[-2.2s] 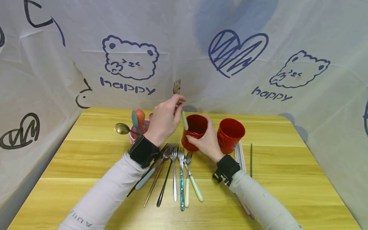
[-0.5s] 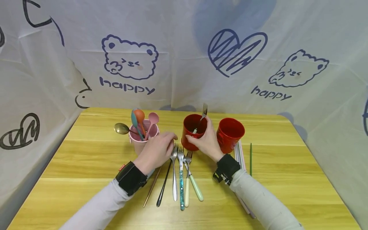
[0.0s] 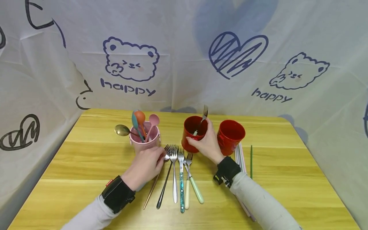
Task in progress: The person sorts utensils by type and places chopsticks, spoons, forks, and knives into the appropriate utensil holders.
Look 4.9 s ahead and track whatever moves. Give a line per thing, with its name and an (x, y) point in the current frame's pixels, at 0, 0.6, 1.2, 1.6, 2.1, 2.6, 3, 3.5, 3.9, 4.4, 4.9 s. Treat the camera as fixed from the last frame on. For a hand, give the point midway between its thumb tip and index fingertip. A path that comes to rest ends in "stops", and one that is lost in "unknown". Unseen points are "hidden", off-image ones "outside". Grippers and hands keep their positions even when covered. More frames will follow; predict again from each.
small fork with light blue handle: (141, 187) (159, 165) (159, 165) (158, 165) (158, 164) (158, 163) (164, 155) (177, 129) (187, 114) (192, 119) (197, 120)
left hand: (164, 155) (160, 171) (160, 165) (157, 165) (157, 163) (157, 161) (167, 151) (180, 126) (189, 107) (193, 114) (188, 121)

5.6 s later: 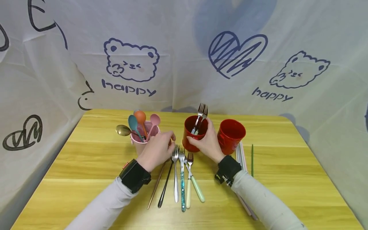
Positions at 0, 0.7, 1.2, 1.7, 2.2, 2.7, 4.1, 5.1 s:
long copper fork: (159, 178) (159, 178) (159, 178) (160, 178) (159, 175) (161, 169) (182, 108) (196, 117)
left hand: (174, 140) (163, 163) (165, 165) (167, 168) (163, 167) (165, 161) (184, 108) (195, 117)

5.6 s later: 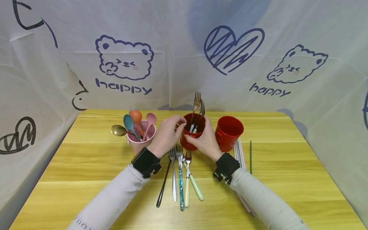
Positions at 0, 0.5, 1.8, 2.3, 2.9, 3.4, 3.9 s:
left hand: (185, 123) (173, 138) (149, 162) (151, 162) (150, 167) (151, 164) (158, 156)

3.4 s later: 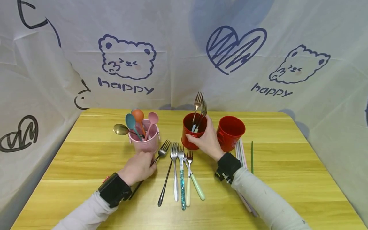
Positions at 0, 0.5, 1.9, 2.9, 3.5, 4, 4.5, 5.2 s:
large black fork: (150, 169) (155, 162) (189, 102) (195, 112) stops
left hand: (153, 163) (160, 156) (190, 103) (184, 121) (175, 143) (168, 155) (175, 164) (177, 168)

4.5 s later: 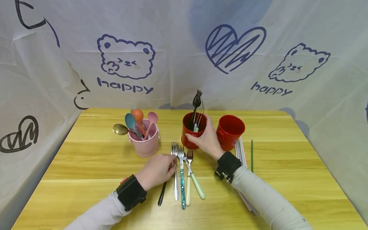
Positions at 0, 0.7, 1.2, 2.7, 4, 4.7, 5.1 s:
silver fork: (175, 172) (175, 172) (169, 173) (170, 160) (180, 112) (188, 101) (191, 114)
left hand: (175, 164) (177, 167) (173, 168) (171, 153) (182, 116) (189, 105) (191, 113)

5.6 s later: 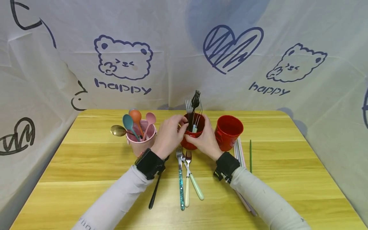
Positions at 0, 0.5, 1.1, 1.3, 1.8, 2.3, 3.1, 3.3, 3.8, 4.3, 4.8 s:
slim dark metal fork: (159, 177) (159, 177) (159, 177) (159, 177) (159, 177) (160, 176) (160, 175) (159, 175) (158, 173) (158, 173) (161, 170)
left hand: (186, 123) (176, 140) (164, 151) (163, 154) (162, 163) (165, 167) (165, 169) (166, 166) (164, 166) (162, 163) (163, 158)

